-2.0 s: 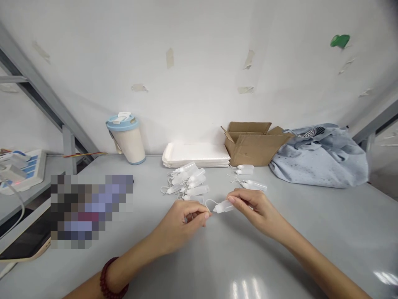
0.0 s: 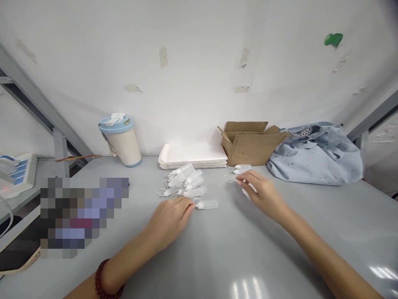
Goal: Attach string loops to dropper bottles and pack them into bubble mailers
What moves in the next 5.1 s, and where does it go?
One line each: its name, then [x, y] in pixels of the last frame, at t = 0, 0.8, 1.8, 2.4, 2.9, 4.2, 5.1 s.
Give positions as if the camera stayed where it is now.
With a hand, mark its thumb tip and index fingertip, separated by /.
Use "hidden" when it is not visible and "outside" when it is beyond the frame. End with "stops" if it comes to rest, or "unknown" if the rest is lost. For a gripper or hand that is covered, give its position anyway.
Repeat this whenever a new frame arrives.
translucent dropper bottle with loop: hidden [250, 190] [223, 201] [220, 204] [220, 205] [217, 214] [216, 213]
left hand: [191, 205]/[192, 213] [187, 204]/[184, 217] [199, 203]/[203, 211] [201, 206]/[206, 212] [201, 207]/[207, 213] [201, 216]/[202, 231] [200, 215]/[201, 225]
right hand: [241, 181]/[235, 183] [252, 179]/[248, 177] [224, 207]/[217, 198] [223, 211]/[215, 201] [223, 210]/[215, 202] [221, 216]/[208, 209] [222, 218]/[208, 209]

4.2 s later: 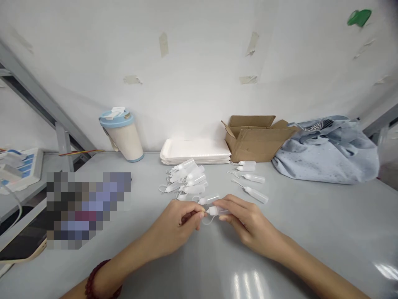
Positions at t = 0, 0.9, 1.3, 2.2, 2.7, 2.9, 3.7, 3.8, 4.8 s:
translucent dropper bottle with loop: [219, 211] [218, 210] [218, 208] [219, 204] [217, 210] [217, 209] [211, 204] stops
translucent dropper bottle with loop: [256, 195] [256, 195] [256, 195] [256, 195] [256, 195] [256, 195] [256, 193] [256, 193] [231, 206]
left hand: [203, 213]/[204, 228] [202, 212]/[202, 222] [203, 209]/[203, 218] [201, 200]/[196, 219] [204, 212]/[200, 227] [202, 209]/[200, 224] [194, 211]/[193, 221] [194, 213]/[191, 223] [204, 205]/[208, 210]
right hand: [224, 214]/[210, 207] [225, 216]/[210, 207] [225, 213]/[211, 202] [225, 210]/[212, 199] [224, 215]/[210, 206] [221, 215]/[210, 205] [250, 193]/[252, 190] [251, 195]/[252, 191] [227, 204]/[217, 207]

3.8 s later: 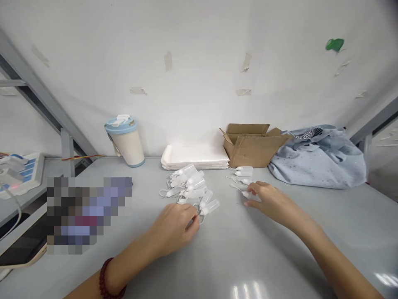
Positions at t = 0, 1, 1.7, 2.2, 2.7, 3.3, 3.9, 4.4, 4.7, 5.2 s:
translucent dropper bottle with loop: [253, 197] [229, 208] [230, 217] [230, 217] [228, 225] [231, 217] [230, 231] [234, 234] [234, 231] [234, 239]
left hand: [194, 216]/[191, 227] [204, 208]/[207, 213] [207, 218]/[211, 226] [207, 218]/[213, 226] [208, 224]/[212, 238] [210, 222]/[215, 221] [213, 233]/[211, 249] [218, 241]/[220, 246] [215, 231]/[217, 238] [215, 238]/[214, 253]
right hand: [249, 199]/[249, 196] [225, 206]/[216, 210] [224, 214]/[217, 219] [224, 215]/[217, 220] [223, 224]/[216, 225] [225, 214]/[221, 217] [227, 229]/[220, 233] [230, 235]/[227, 234] [231, 230]/[228, 231] [231, 240]/[229, 242]

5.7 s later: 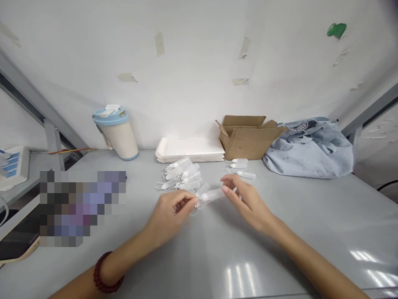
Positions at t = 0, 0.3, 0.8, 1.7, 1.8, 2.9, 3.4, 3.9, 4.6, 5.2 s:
translucent dropper bottle with loop: [212, 195] [205, 200] [205, 199] hidden hidden hidden hidden hidden hidden hidden
translucent dropper bottle with loop: [247, 175] [247, 174] [246, 178] [225, 199] [223, 201] [220, 209] [219, 207] [218, 210] [209, 210] [209, 210]
left hand: [196, 200]/[197, 209] [188, 198]/[188, 202] [196, 215]/[197, 215] [197, 198]/[203, 201] [198, 199]/[204, 203] [200, 209]/[203, 220] [199, 203]/[202, 217] [201, 209]/[199, 219] [187, 195]/[190, 196] [202, 214]/[203, 198]
right hand: [225, 189]/[221, 184] [244, 173]/[243, 166] [241, 180]/[240, 179] [220, 202]/[216, 201] [219, 205]/[214, 202] [218, 215]/[208, 210] [217, 213]/[206, 206] [215, 216]/[205, 209] [232, 180]/[229, 171] [245, 172]/[240, 165]

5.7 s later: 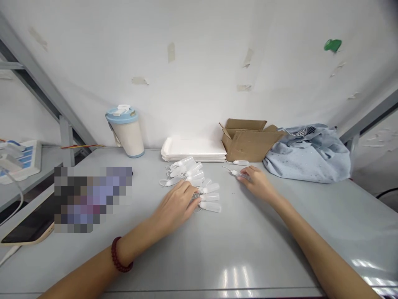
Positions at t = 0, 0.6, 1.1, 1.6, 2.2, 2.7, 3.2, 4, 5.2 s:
translucent dropper bottle with loop: [241, 174] [221, 188] [219, 192] [219, 192] [219, 192] [218, 194] [218, 193] [219, 193] [217, 199]
left hand: [197, 198]/[197, 197] [195, 186]/[198, 188] [199, 192]/[204, 197] [200, 194]/[203, 200] [200, 195]/[204, 200] [199, 195]/[204, 202] [200, 196]/[204, 202] [200, 195]/[204, 201] [200, 201]/[204, 209]
right hand: [237, 175]/[240, 176] [223, 189]/[217, 190] [222, 190]/[213, 192] [222, 191]/[213, 192] [221, 191]/[212, 192] [222, 192]/[213, 195] [222, 190]/[214, 195] [223, 190]/[214, 194] [219, 198]/[209, 198]

